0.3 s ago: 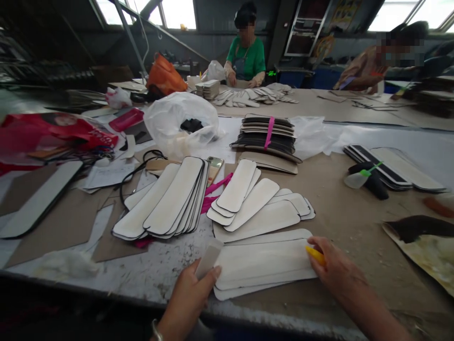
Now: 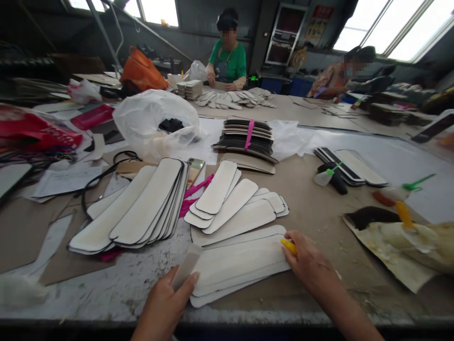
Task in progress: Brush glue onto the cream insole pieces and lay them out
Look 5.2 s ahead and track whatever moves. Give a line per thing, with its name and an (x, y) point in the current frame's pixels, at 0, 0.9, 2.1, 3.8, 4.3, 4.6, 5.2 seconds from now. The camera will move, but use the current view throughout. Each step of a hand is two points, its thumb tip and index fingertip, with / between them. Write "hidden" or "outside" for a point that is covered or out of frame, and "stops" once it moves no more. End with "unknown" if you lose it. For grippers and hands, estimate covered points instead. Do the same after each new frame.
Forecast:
yellow-handled glue brush: (289, 246) (309, 248) (319, 267) (293, 264) (284, 261) (282, 262) (310, 262)
bunch of translucent white strips: (187, 268) (187, 267) (155, 282) (168, 276) (169, 276) (167, 276) (162, 276)
cream insole piece with dark edge: (239, 266) (245, 266) (235, 280) (228, 277) stops
left hand: (200, 269)/(194, 281) (199, 270)/(198, 280) (176, 278)/(182, 269) (185, 273)/(184, 274) (189, 275)/(185, 278) unknown
right hand: (288, 248)/(285, 240) (294, 246)/(301, 255) (290, 259)/(294, 272) (282, 264)/(279, 262) (280, 265)/(277, 254) (282, 267)/(279, 255) (297, 256)/(295, 262)

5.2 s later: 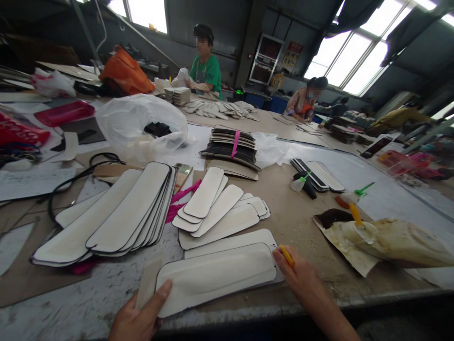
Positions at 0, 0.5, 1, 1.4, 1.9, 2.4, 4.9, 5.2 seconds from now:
yellow-handled glue brush: (287, 257) (291, 267) (293, 260) (290, 260) (292, 248) (299, 262) (253, 321) (265, 299)
bunch of translucent white strips: (148, 283) (145, 292) (140, 296) (136, 302) (136, 286) (107, 290) (174, 295) (176, 293)
cream insole piece with dark edge: (216, 278) (224, 282) (230, 279) (226, 278) (225, 266) (168, 216) (166, 210) (166, 210)
left hand: (175, 278)/(165, 286) (174, 283)/(171, 297) (165, 286)/(165, 296) (165, 298)/(161, 309) (166, 278)/(161, 290) (144, 261)/(142, 266) (192, 296)/(188, 323) (191, 296)/(187, 321)
right hand: (277, 252)/(276, 259) (271, 257)/(265, 260) (268, 257)/(269, 266) (268, 252)/(264, 259) (274, 235)/(270, 247) (301, 231)/(283, 239) (238, 312)/(234, 308) (250, 297)/(249, 292)

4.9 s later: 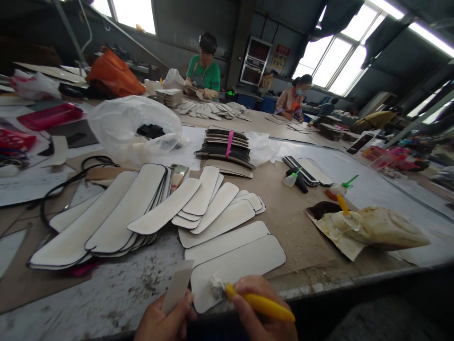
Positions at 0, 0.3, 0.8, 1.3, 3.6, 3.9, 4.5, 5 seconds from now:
yellow-handled glue brush: (254, 302) (264, 283) (298, 264) (308, 269) (254, 271) (235, 273) (280, 280) (249, 289)
bunch of translucent white strips: (177, 288) (179, 286) (177, 288) (177, 290) (172, 292) (183, 288) (229, 338) (174, 291)
single translucent white strip: hidden hidden hidden hidden hidden (204, 272) (260, 277) (242, 309)
left hand: (196, 287)/(192, 314) (194, 288)/(192, 312) (194, 288)/(192, 310) (195, 291)/(192, 308) (189, 288)/(191, 303) (207, 289)/(210, 295) outside (193, 291)/(184, 304)
right hand: (240, 296)/(236, 293) (251, 282)/(249, 278) (286, 262)/(284, 258) (297, 265)/(294, 258) (233, 272)/(231, 283) (209, 281)/(215, 284) (260, 277)/(261, 281) (241, 294)/(251, 306)

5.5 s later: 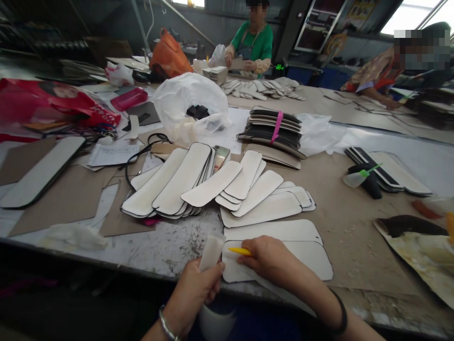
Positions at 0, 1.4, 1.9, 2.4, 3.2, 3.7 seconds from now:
yellow-handled glue brush: (241, 251) (321, 257) (317, 254) (347, 256) (384, 284) (358, 270)
bunch of translucent white strips: (211, 256) (222, 256) (223, 255) (223, 254) (203, 263) (181, 244)
cream insole piece with dark edge: (287, 258) (277, 265) (268, 263) (281, 263) (286, 273) (258, 242)
single translucent white strip: (273, 283) (272, 268) (265, 266) (276, 264) (283, 273) (257, 243)
right hand: (242, 258)/(247, 261) (318, 255)/(323, 266) (313, 253)/(317, 260) (338, 253)/(346, 267) (347, 265)/(350, 278) (340, 241)/(336, 259)

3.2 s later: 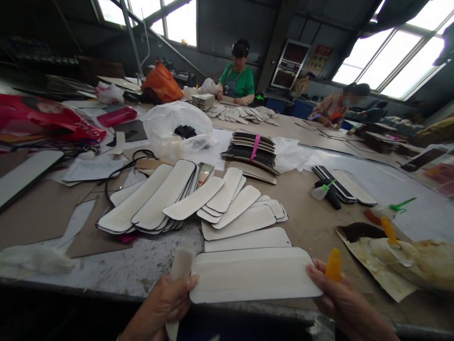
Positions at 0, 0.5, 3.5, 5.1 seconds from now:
yellow-handled glue brush: (331, 277) (313, 266) (352, 261) (291, 270)
bunch of translucent white strips: (179, 274) (157, 255) (206, 258) (204, 262)
cream insole piece with dark edge: (254, 275) (231, 248) (175, 190) (175, 190)
cream insole piece with dark edge: (247, 240) hidden (264, 262) (262, 263)
single translucent white strip: (254, 277) (233, 251) (175, 190) (175, 190)
left hand: (200, 274)/(189, 291) (177, 251)/(161, 274) (219, 266)/(214, 286) (219, 270)/(209, 297)
right hand: (305, 263)/(310, 276) (299, 242)/(298, 260) (330, 253)/(325, 256) (293, 267)/(287, 263)

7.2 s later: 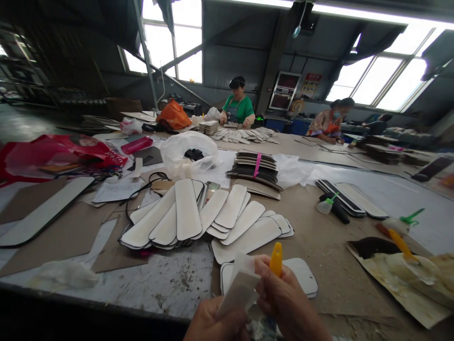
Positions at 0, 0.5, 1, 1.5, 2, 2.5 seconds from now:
yellow-handled glue brush: (274, 270) (299, 286) (264, 279) (242, 275) (234, 276) (231, 277)
bunch of translucent white strips: hidden (249, 314) (208, 275) (214, 269) (214, 266) (218, 268)
single translucent white strip: (245, 266) (279, 263) (274, 284) (270, 302) (268, 295) (268, 296)
right hand: (256, 258)/(257, 274) (282, 261)/(284, 267) unknown

